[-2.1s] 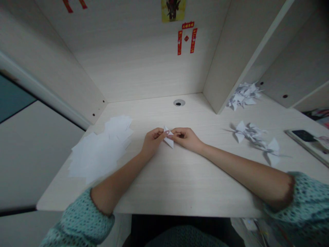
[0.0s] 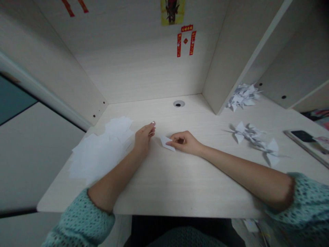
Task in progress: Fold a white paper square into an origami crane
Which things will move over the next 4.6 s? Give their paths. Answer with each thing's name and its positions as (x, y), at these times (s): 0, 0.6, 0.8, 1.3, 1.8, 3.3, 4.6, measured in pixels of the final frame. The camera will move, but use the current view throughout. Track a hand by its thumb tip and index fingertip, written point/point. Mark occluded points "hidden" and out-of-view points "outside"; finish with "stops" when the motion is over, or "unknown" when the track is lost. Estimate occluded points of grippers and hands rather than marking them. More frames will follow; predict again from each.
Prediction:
partly folded white paper crane: (167, 142) (168, 139) (168, 139) (168, 138) (167, 137) (163, 133) (170, 134)
left hand: (156, 124)/(157, 128) (163, 129)/(165, 133) (161, 128)/(164, 131) (169, 133)/(167, 140) (165, 130)/(164, 139) (161, 127)/(161, 137) (165, 132)/(168, 129)
right hand: (168, 143)/(173, 147) (168, 141)/(173, 145) (168, 141)/(174, 145) (169, 138)/(172, 143) (167, 141)/(169, 147) (167, 142)/(168, 148) (169, 138)/(172, 140)

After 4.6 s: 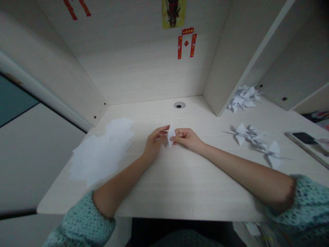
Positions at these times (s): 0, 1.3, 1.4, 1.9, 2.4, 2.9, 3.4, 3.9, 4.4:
partly folded white paper crane: (171, 135) (167, 129) (168, 129) (169, 130) (168, 129) (168, 130) (169, 129) (165, 131) (166, 131)
left hand: (166, 133)/(169, 130) (166, 131)/(168, 136) (166, 131)/(167, 137) (166, 132)/(167, 138) (166, 132)/(168, 136) (164, 131)/(164, 139) (165, 131)/(167, 132) (172, 136)/(164, 124) (170, 134)/(166, 129)
right hand: (170, 139)/(173, 141) (173, 137)/(171, 129) (174, 135)/(172, 126) (177, 130)/(178, 128) (173, 133)/(173, 132) (170, 141)/(171, 142) (174, 134)/(171, 132) (171, 137)/(173, 138) (172, 135)/(173, 137)

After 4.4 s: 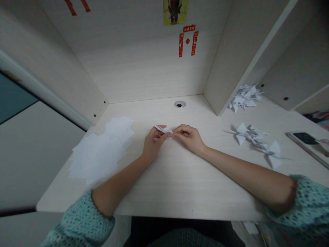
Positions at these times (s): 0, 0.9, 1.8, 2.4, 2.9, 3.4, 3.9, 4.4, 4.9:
partly folded white paper crane: (166, 130) (166, 131) (169, 132) (174, 138) (172, 136) (169, 133) (169, 133) stops
left hand: (170, 133)/(166, 128) (167, 133)/(165, 128) (170, 134)/(169, 130) (175, 140)/(175, 136) (174, 139)/(173, 136) (169, 131)/(169, 134) (167, 131)/(168, 132) (161, 128)/(161, 135) (164, 130)/(165, 134)
right hand: (172, 135)/(173, 136) (172, 134)/(172, 135) (177, 129)/(175, 130) (173, 138)/(167, 132) (178, 133)/(170, 131) (176, 132)/(170, 128) (174, 132)/(170, 131) (174, 133)/(170, 130) (177, 129)/(174, 126)

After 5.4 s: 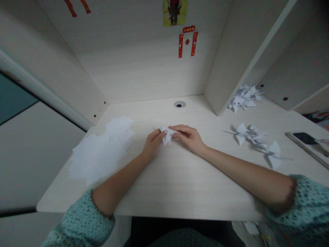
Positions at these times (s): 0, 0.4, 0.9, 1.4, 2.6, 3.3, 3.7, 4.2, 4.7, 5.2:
partly folded white paper crane: (168, 134) (167, 131) (170, 131) (170, 132) (166, 128) (164, 129) (169, 133) stops
left hand: (166, 132)/(166, 138) (169, 134)/(171, 132) (170, 135)/(166, 125) (168, 135)/(167, 129) (164, 132)/(167, 136) (165, 132)/(163, 123) (167, 140)/(169, 136) (168, 140)/(166, 128) (166, 138)/(166, 123) (169, 138)/(170, 124)
right hand: (173, 135)/(169, 129) (172, 136)/(171, 128) (172, 135)/(173, 128) (173, 135)/(170, 128) (172, 137)/(170, 127) (175, 134)/(171, 126) (170, 140)/(169, 136) (169, 139)/(169, 135) (173, 135)/(167, 131) (173, 134)/(169, 135)

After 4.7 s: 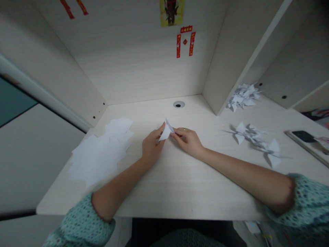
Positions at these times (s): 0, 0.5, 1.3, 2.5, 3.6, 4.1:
left hand: (165, 138)/(165, 124) (168, 139)/(169, 125) (168, 138)/(166, 128) (166, 136)/(167, 129) (167, 137)/(169, 132) (169, 139)/(169, 134)
right hand: (172, 135)/(167, 132) (172, 134)/(168, 135) (172, 135)/(168, 136) stops

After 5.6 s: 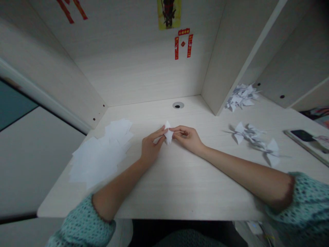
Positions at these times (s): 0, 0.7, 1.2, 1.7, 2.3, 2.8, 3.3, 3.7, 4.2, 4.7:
left hand: (165, 137)/(168, 129) (167, 137)/(160, 122) (168, 138)/(166, 127) (169, 138)/(167, 128) (169, 138)/(167, 128) (168, 137)/(166, 128) (167, 136)/(167, 132) (167, 136)/(166, 134) (168, 137)/(164, 127) (169, 136)/(169, 139)
right hand: (172, 135)/(169, 131) (174, 135)/(168, 129) (172, 136)/(167, 132) (173, 140)/(164, 135) (173, 139)/(164, 137) (171, 139)/(165, 137) (171, 137)/(172, 136) (171, 136)/(171, 134) (172, 134)/(171, 129) (171, 135)/(171, 130)

